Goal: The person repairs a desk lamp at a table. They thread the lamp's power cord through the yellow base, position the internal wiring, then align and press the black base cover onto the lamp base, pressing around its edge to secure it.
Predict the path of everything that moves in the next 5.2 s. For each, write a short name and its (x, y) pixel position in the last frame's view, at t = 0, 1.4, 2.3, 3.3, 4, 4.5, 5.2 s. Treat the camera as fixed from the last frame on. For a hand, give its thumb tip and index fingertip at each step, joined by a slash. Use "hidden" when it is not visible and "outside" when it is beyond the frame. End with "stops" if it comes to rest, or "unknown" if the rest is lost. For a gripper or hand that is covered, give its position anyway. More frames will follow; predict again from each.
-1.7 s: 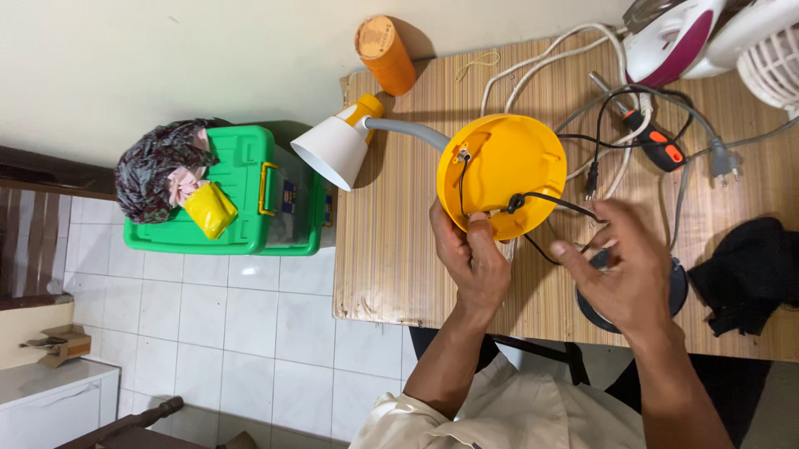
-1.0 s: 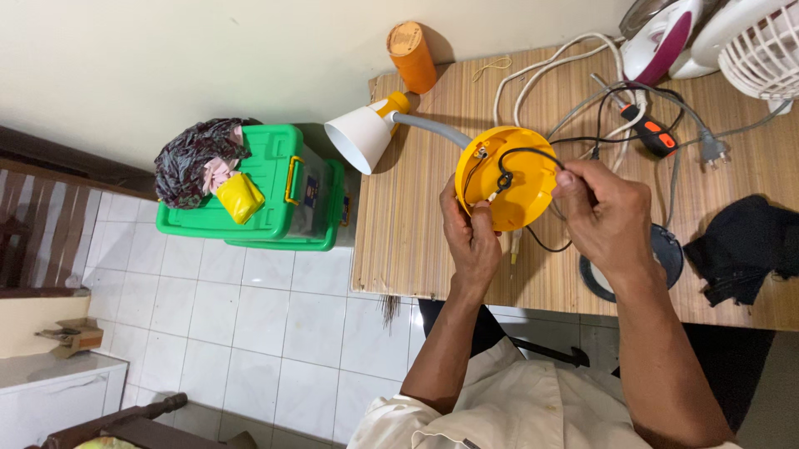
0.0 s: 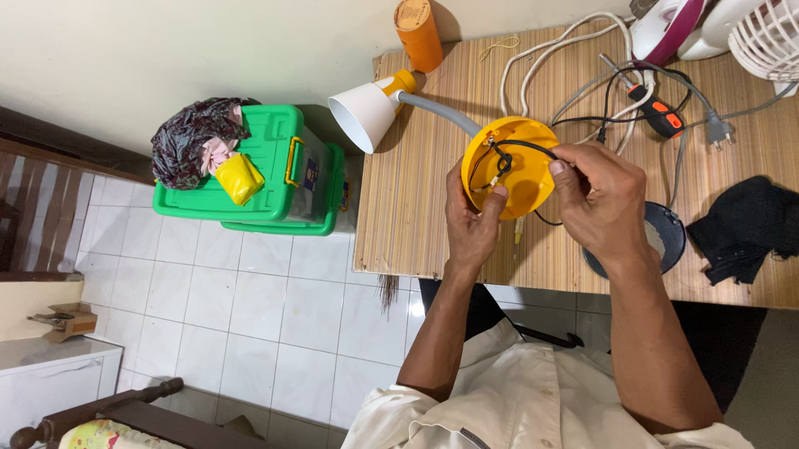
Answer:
yellow and white gooseneck desk lamp: (507, 165) (495, 186) (490, 196) (483, 200) (501, 193) (511, 193) (513, 193)
black lamp power cord: (541, 148) (488, 144) (467, 142) (503, 121) (517, 134) (519, 138) (528, 150)
left hand: (501, 189)/(476, 156) (491, 193)/(472, 160) (490, 199)/(465, 164) (472, 195)/(463, 169) (478, 172)/(482, 167) (481, 170)/(483, 157) (505, 185)/(495, 153)
right hand: (555, 160)/(556, 148) (490, 140)/(490, 128) (462, 153)/(462, 136) (478, 184)/(492, 167) (488, 190)/(498, 180) (505, 194)/(509, 182) (492, 207)/(511, 181)

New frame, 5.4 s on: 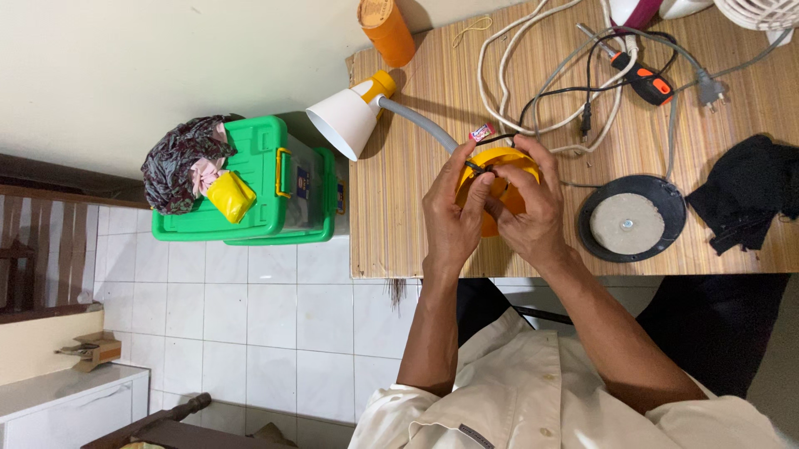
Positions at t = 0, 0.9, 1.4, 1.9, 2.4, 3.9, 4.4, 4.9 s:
yellow and white gooseneck desk lamp: (498, 182) (527, 176) (541, 177) (537, 183) (536, 180) (531, 180) (518, 178) (502, 167)
round black lamp base cover: (632, 218) (632, 218) (648, 217) (648, 222) (608, 239) (632, 222) (564, 188) (537, 189)
black lamp power cord: (509, 135) (544, 132) (559, 135) (557, 137) (555, 135) (547, 136) (534, 129) (535, 120)
left hand: (491, 175)/(472, 140) (516, 160)/(495, 131) (529, 163)/(512, 133) (529, 167)/(510, 138) (528, 165)/(507, 135) (515, 176)/(502, 130) (510, 179)/(500, 132) (511, 174)/(492, 141)
right hand: (481, 194)/(497, 166) (635, 242)/(710, 219) (629, 230)/(708, 202) (655, 233)/(653, 195) (695, 215)/(621, 191) (712, 228)/(608, 175) (543, 221)/(571, 155) (501, 222)/(549, 158)

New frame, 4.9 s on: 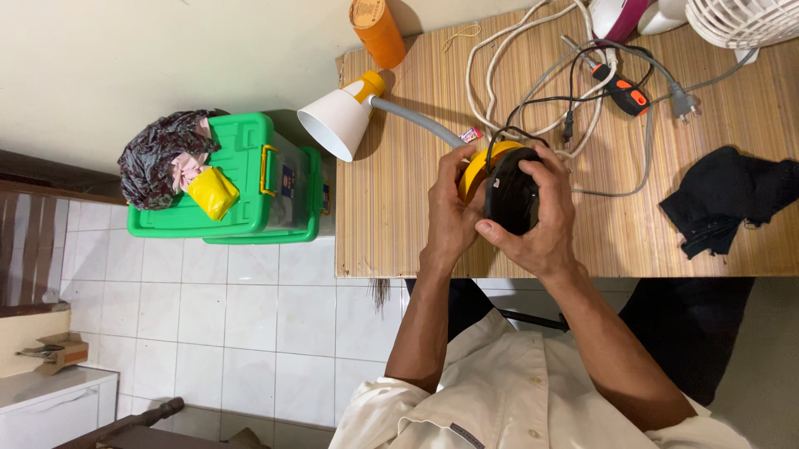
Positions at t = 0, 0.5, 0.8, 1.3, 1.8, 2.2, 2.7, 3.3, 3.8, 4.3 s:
yellow and white gooseneck desk lamp: (482, 171) (475, 172) (479, 172) (482, 171) (490, 168) (494, 166) (496, 166) (498, 160) (510, 147) (508, 144)
round black lamp base cover: (514, 192) (507, 188) (511, 189) (512, 185) (513, 184) (515, 177) (515, 175) (521, 176) stops
left hand: (490, 178)/(473, 145) (486, 181)/(480, 148) (487, 187)/(481, 146) (472, 199)/(484, 149) (475, 207)/(487, 150) (478, 206)/(488, 153) (482, 203)/(490, 155) (492, 173)/(489, 158) (506, 144)/(492, 148) (496, 154)/(501, 137)
right hand: (479, 223)/(526, 163) (472, 217)/(519, 161) (475, 217)/(522, 161) (477, 214)/(525, 161) (475, 212)/(528, 162) (478, 211)/(537, 158) (481, 208)/(532, 157) (485, 205)/(537, 157) (482, 201)/(540, 153) (487, 202)/(542, 153)

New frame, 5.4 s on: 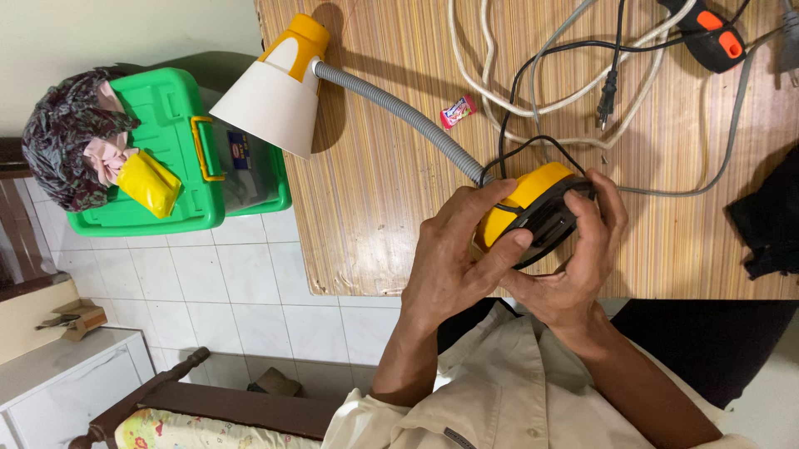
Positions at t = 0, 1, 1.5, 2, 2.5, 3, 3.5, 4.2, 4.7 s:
yellow and white gooseneck desk lamp: (517, 200) (522, 196) (516, 195) (494, 215) (469, 238) (489, 240) (491, 249) (495, 248) (425, 266)
round black lamp base cover: (548, 221) (543, 221) (540, 224) (529, 240) (518, 278) (538, 243) (537, 250) (550, 222) (485, 299)
black lamp power cord: (522, 146) (522, 149) (545, 168) (508, 214) stops
left hand: (527, 235)/(508, 183) (526, 225)/(501, 186) (522, 223)/(498, 188) (485, 279)/(432, 207) (465, 322)/(447, 226) (489, 315)/(461, 223) (519, 319)/(469, 231) (520, 318)/(503, 295) (456, 353)/(426, 343)
right hand: (485, 251)/(572, 193) (484, 253)/(563, 189) (491, 266)/(565, 198) (491, 284)/(565, 212) (485, 323)/(549, 249) (503, 304)/(561, 196) (516, 323)/(558, 206) (523, 292)/(573, 189) (456, 364)/(525, 276)

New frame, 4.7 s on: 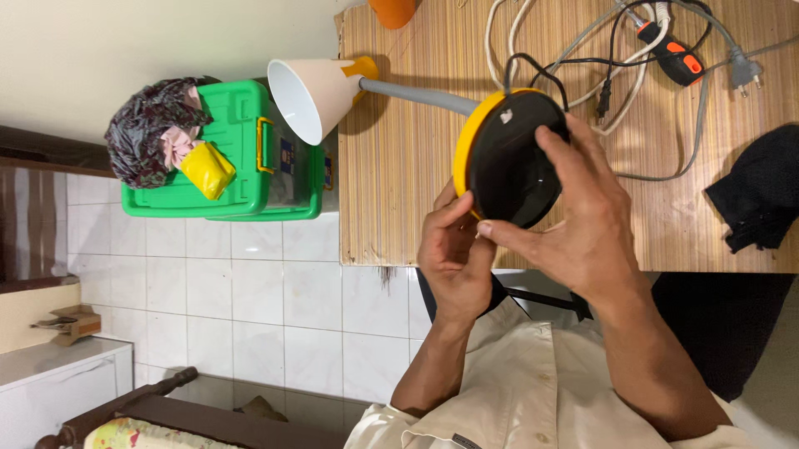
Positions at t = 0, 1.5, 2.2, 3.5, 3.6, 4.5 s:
yellow and white gooseneck desk lamp: (474, 140) (464, 139) (469, 147) (458, 153) (455, 156) (469, 171)
round black lamp base cover: (517, 160) (515, 157) (519, 162) (504, 163) (501, 168) (502, 197)
left hand: (488, 228)/(470, 196) (469, 230)/(479, 214) (486, 228)/(448, 218) (473, 226)/(438, 181) (466, 218)/(445, 185) (474, 218)/(451, 195)
right hand: (489, 227)/(547, 133) (488, 236)/(535, 143) (490, 233)/(541, 145) (470, 229)/(517, 153) (471, 234)/(515, 159) (518, 162)/(516, 143)

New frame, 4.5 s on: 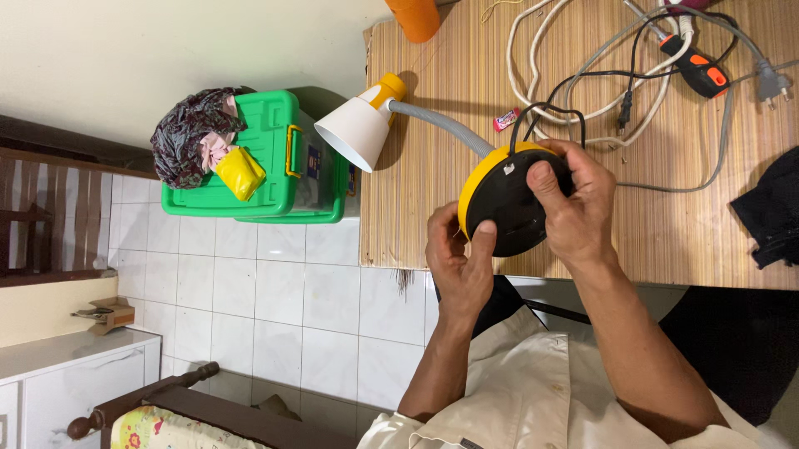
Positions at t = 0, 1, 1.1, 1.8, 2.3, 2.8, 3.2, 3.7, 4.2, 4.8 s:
yellow and white gooseneck desk lamp: (484, 177) (518, 221) (520, 223) (516, 228) (507, 244) (506, 246) (515, 252) stops
round black lamp base cover: (517, 203) (530, 245) (532, 245) (534, 245) (517, 254) (514, 257) (523, 265) stops
black lamp power cord: (551, 106) (551, 106) (551, 106) (551, 106) (513, 141) (522, 149) (531, 151) (532, 149) (538, 156) (546, 152)
left hand: (488, 222)/(467, 201) (522, 250)/(494, 228) (527, 246)/(500, 229) (536, 249)/(498, 230) (542, 253)/(505, 234) (540, 258)/(500, 234) (546, 278)/(503, 245) (549, 279)/(505, 244) (544, 261)/(507, 241) (549, 266)/(509, 242)
right hand: (532, 169)/(532, 151) (572, 214)/(555, 200) (573, 212)/(558, 198) (555, 218)/(547, 199) (520, 226)/(518, 226) (527, 231)/(529, 231) (540, 249)/(537, 239) (548, 249)/(540, 237) (530, 251)/(529, 233) (549, 245)/(542, 232)

